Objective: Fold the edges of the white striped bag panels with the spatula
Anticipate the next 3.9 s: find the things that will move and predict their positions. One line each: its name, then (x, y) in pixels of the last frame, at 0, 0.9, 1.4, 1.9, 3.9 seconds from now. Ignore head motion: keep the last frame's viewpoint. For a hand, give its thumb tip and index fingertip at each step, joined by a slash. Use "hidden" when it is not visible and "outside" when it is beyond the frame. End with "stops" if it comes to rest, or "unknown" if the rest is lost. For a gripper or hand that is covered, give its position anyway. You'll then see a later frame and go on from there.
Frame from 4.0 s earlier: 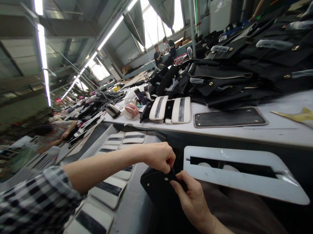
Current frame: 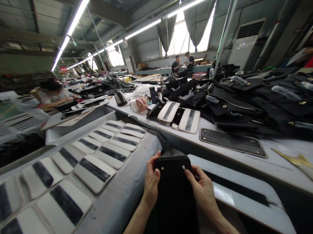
black bag with studded base: (174, 189) (166, 188) (168, 187) (168, 197) (164, 188)
left hand: (158, 169)/(159, 158) (174, 165)/(177, 154) (171, 166)/(178, 157) (168, 160)/(172, 155) unknown
right hand: (187, 170)/(186, 168) (179, 173)/(174, 176) (183, 211)/(174, 215) (182, 223)/(177, 209) (176, 166)/(180, 170)

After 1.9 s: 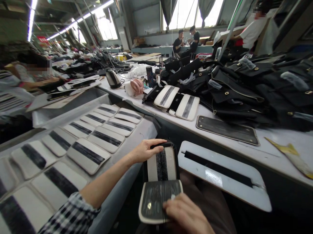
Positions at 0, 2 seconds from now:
black bag with studded base: (160, 182) (157, 173)
right hand: (172, 207)/(169, 194) (170, 152)/(174, 156)

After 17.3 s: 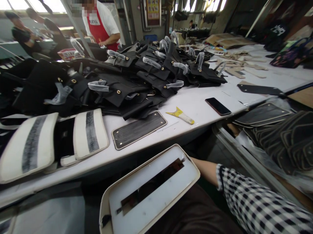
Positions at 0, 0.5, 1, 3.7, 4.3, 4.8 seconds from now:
white panel with black stripe: (29, 146) (29, 146) (29, 146) (29, 146) (23, 144) outside
cream-edged bag body: (159, 215) (161, 212) (163, 210) (105, 196) hidden hidden

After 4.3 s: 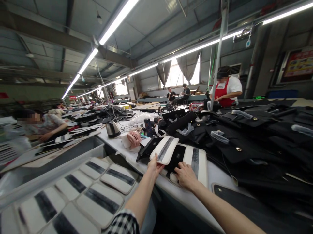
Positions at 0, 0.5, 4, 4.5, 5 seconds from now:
white panel with black stripe: (164, 150) (152, 129) outside outside outside
left hand: (157, 155)/(160, 157) (137, 126)/(137, 127) outside outside unknown
right hand: (176, 174)/(176, 174) (174, 172)/(175, 173) outside outside outside

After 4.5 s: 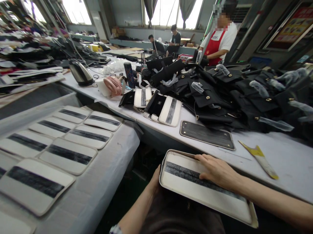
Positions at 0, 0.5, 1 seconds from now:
cream-edged bag body: (196, 200) (192, 202) (188, 203)
right hand: (203, 174)/(196, 162) (174, 189)/(167, 168) (175, 186)/(168, 168)

